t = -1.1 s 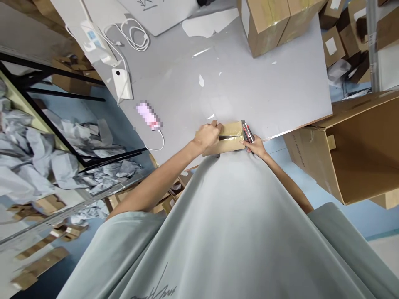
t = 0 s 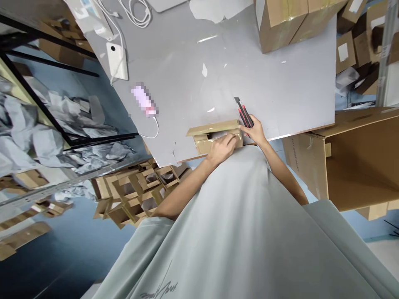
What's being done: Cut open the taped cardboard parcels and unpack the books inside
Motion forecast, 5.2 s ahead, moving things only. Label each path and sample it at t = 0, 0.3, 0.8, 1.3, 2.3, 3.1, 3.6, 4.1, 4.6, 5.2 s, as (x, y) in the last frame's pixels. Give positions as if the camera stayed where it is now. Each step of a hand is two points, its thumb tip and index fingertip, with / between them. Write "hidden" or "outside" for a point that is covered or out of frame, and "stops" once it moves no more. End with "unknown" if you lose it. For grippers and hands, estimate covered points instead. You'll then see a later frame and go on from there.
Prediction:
small taped cardboard box: (215, 138) (215, 135) (216, 139) (218, 133) (217, 129) (216, 131) (218, 133) (211, 133) (209, 132) (209, 130)
red and black utility knife: (244, 115) (237, 109) (232, 112) (233, 99) (213, 150) (194, 153) (191, 152) (219, 143) (238, 133) (237, 133)
left hand: (233, 140)/(236, 139) (238, 147)/(237, 136) (238, 147)/(237, 138) (240, 146)/(235, 131) (193, 135)/(200, 132) (193, 133)/(196, 135) (196, 135)/(196, 136) (187, 137)/(190, 136) (201, 134)/(200, 125) (224, 127)/(222, 119)
right hand: (234, 125)/(243, 121) (231, 116)/(235, 116) (227, 122)/(232, 120) (230, 113)/(234, 110) (219, 157)/(216, 143) (202, 161)/(205, 145) (203, 166)/(204, 149) (220, 152)/(229, 141) (240, 141)/(243, 131) (240, 141)/(241, 130)

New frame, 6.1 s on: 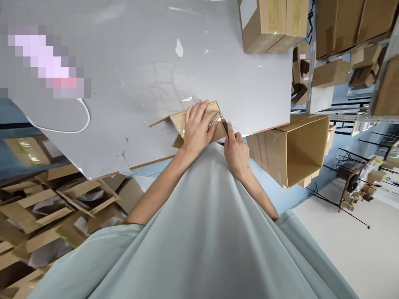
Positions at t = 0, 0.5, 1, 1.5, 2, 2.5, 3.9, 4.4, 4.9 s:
small taped cardboard box: (198, 124) (201, 126) (203, 128) (205, 127) (203, 126) (195, 128) (225, 112) (208, 109) (214, 108)
red and black utility knife: (225, 126) (225, 130) (235, 154) (252, 136) (243, 115) (250, 116) stops
yellow book: hidden hidden hidden hidden hidden hidden (191, 114) (193, 109) (207, 108)
translucent white wrapping sleeve: hidden hidden hidden hidden hidden hidden hidden (200, 109) (210, 107)
left hand: (222, 122)/(219, 114) (222, 126)/(221, 116) (222, 126)/(222, 117) (191, 124)/(188, 111) (168, 144)/(167, 145) (175, 142)/(173, 141) (180, 141)/(178, 136) (202, 134)/(197, 135) (197, 127)/(192, 132)
right hand: (228, 139)/(229, 121) (226, 148)/(229, 127) (236, 164)/(239, 149) (247, 142)/(254, 133) (243, 124)/(246, 116) (243, 121)/(241, 115) (241, 113)/(229, 111) (222, 102)/(220, 100) (234, 109)/(232, 111)

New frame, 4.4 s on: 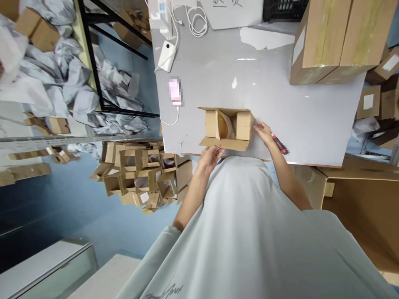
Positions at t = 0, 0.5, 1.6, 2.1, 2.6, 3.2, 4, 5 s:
small taped cardboard box: (228, 128) (224, 129) (221, 130) (211, 129) (204, 129) (186, 128) stops
yellow book: (223, 125) (225, 127) (228, 130) (212, 133) (216, 133) (272, 131) (274, 113) (261, 130)
translucent white wrapping sleeve: (229, 126) (230, 127) (230, 130) (216, 133) (217, 133) (199, 121) (220, 130) (208, 132)
left hand: (220, 146)/(215, 146) (211, 140)/(210, 143) (222, 147)/(221, 136) (217, 139)/(214, 125) (200, 129)/(204, 119) (185, 127)/(178, 132) (204, 126)/(202, 119) (211, 136)/(211, 121)
right hand: (252, 124)/(254, 122) (253, 132)/(253, 134) (234, 132)/(235, 133) (224, 144)/(225, 148) (232, 144)/(242, 152) (274, 138)/(277, 146) (282, 130)/(279, 128) (216, 149)/(221, 139)

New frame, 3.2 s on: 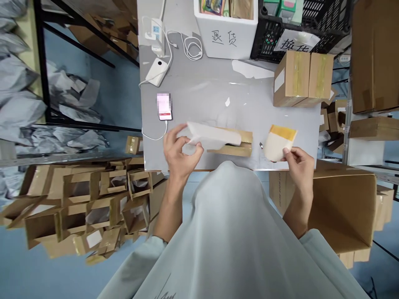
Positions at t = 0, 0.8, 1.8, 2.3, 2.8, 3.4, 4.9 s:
small taped cardboard box: (229, 143) (229, 143) (229, 143) (229, 143) (229, 143) (225, 143) (217, 135)
yellow book: (279, 143) (272, 129) (262, 142) stops
translucent white wrapping sleeve: (212, 136) (228, 144) (219, 146) (234, 161) (232, 161) (245, 144) hidden
left hand: (199, 143)/(192, 147) (214, 141)/(211, 135) (224, 150)/(220, 137) (231, 160)/(230, 148) (233, 153)/(229, 151) (222, 158)/(228, 156) (208, 142)/(211, 136)
right hand: (283, 148)/(282, 154) (280, 142)/(276, 140) (230, 161)/(231, 152) (234, 157)/(236, 150) (234, 164)/(232, 154) (247, 150)/(247, 142) (241, 151)/(240, 143)

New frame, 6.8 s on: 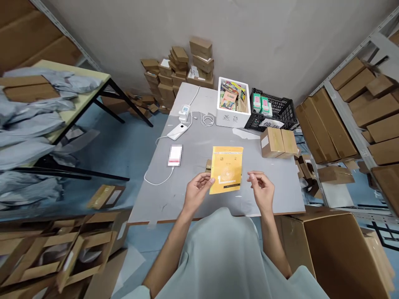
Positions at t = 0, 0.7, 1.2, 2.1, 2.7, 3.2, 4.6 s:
yellow book: (226, 170) (211, 183) (234, 183) (273, 194) (277, 196) (273, 196) (265, 188)
left hand: (216, 179)/(213, 177) (200, 182)/(200, 176) (216, 187)/(214, 185) (243, 197)/(235, 197) (246, 198)/(237, 197) (241, 199)/(233, 197) (246, 195)/(238, 187)
right hand: (248, 175)/(247, 179) (226, 186)/(223, 186) (245, 185)/(240, 183) (273, 184)/(271, 184) (275, 185)/(274, 185) (272, 186)/(272, 186) (264, 190)/(257, 194)

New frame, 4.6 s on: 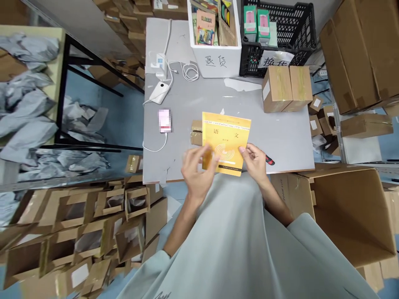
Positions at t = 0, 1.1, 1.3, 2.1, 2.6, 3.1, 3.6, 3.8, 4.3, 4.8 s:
yellow book: (225, 144) (239, 130) (239, 133) (229, 141) (230, 139) (234, 139) (220, 145) (225, 152) (226, 156) (228, 161)
left hand: (220, 155)/(212, 146) (229, 155)/(228, 156) (237, 160)/(237, 157) (215, 152)/(214, 152) (217, 155)/(217, 156) (223, 159)/(224, 159) (229, 161)/(229, 156) (209, 152)/(205, 144) (206, 153)/(207, 153) (208, 153)/(208, 151)
right hand: (239, 147)/(237, 154) (232, 153)/(235, 144) (232, 152)/(235, 148) (247, 148)/(242, 147) (249, 142)/(248, 134) (234, 149)/(238, 134) (231, 151)/(235, 148) (237, 151)/(236, 148) (240, 152)/(239, 152) (243, 152)/(244, 150)

